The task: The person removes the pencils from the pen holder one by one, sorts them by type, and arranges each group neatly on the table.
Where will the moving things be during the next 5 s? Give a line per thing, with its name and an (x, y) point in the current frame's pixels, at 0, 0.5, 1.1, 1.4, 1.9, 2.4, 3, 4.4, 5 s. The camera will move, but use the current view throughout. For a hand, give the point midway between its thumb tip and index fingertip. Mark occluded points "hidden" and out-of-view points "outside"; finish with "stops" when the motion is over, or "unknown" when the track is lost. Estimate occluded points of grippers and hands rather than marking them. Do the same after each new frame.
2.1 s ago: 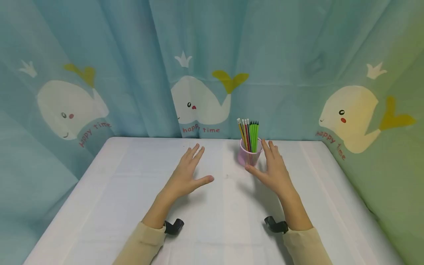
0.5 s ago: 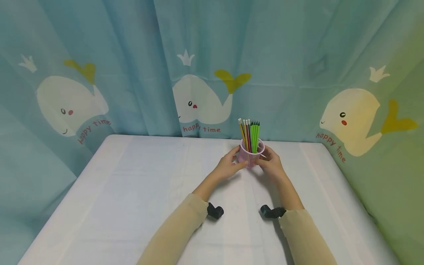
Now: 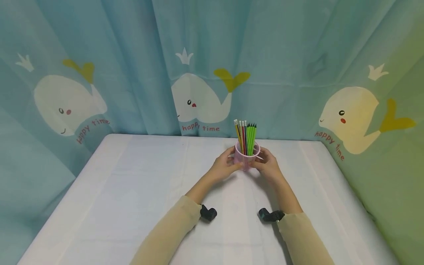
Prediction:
pink pen holder: (246, 157) (240, 161) (231, 166) (228, 167) (223, 173) (218, 177) stops
left hand: (241, 155) (233, 158) (223, 163) (219, 165) (216, 169) (212, 174) stops
right hand: (253, 156) (245, 159) (237, 165) (234, 167) (229, 172) (226, 178) (231, 175) (227, 160) (236, 153)

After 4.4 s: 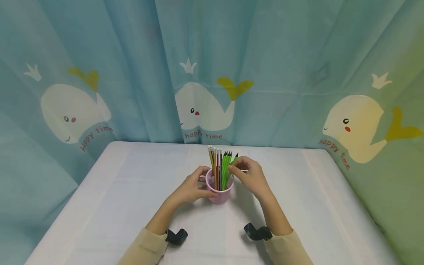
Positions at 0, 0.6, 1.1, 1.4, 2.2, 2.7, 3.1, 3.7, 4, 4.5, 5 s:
green pencil: (232, 167) (239, 165) (245, 162) (248, 163) (250, 168) (246, 175) (244, 180) (243, 185) (244, 187) stops
right hand: (230, 167) (240, 161) (245, 155) (249, 151) (250, 157) (246, 164) (243, 168) (242, 173) (243, 176) (242, 177) (238, 169)

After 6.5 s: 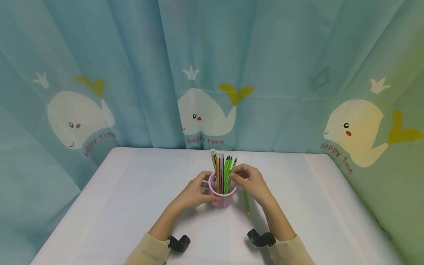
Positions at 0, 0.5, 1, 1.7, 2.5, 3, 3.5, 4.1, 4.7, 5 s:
green pencil: (232, 172) (232, 175) (235, 172) (241, 168) (252, 165) (256, 167) (256, 171) (256, 178) (255, 186) (254, 190)
right hand: (231, 175) (233, 174) (236, 169) (244, 164) (257, 158) (255, 159) (257, 160) (255, 167) (253, 173) (252, 177)

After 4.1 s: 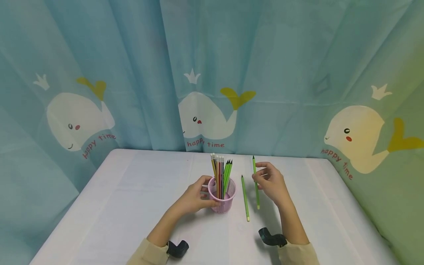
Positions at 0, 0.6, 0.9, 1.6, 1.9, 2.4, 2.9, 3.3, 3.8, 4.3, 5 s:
green pencil: (256, 183) (255, 190) (254, 194) (252, 198) stops
right hand: (255, 171) (253, 178) (252, 181) (250, 186) (249, 186) (248, 185) (244, 177) (232, 176) (227, 177) (228, 178) (231, 180)

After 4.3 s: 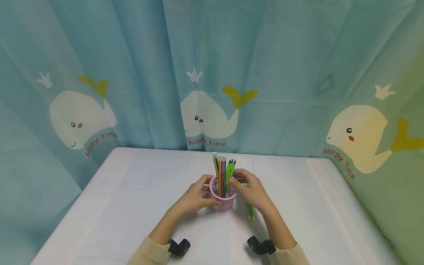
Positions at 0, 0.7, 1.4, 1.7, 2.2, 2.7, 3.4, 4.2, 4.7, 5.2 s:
green pencil: (231, 174) (233, 177) (235, 179) (235, 179) (237, 179) (240, 178) (250, 171) (262, 167) (267, 168) (269, 173)
right hand: (230, 177) (232, 179) (235, 179) (236, 179) (239, 177) (243, 174) (254, 168) (267, 164) stops

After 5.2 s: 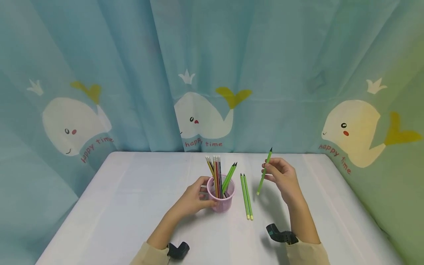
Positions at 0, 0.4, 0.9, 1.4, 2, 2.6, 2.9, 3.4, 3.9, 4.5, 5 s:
green pencil: (265, 172) (264, 176) (260, 183) (258, 186) (256, 192) (255, 195) (255, 196) (254, 196) (250, 197) stops
right hand: (266, 163) (263, 167) (259, 172) (257, 174) (254, 179) (253, 181) (252, 182) (252, 183) (252, 182) (244, 176) (235, 174)

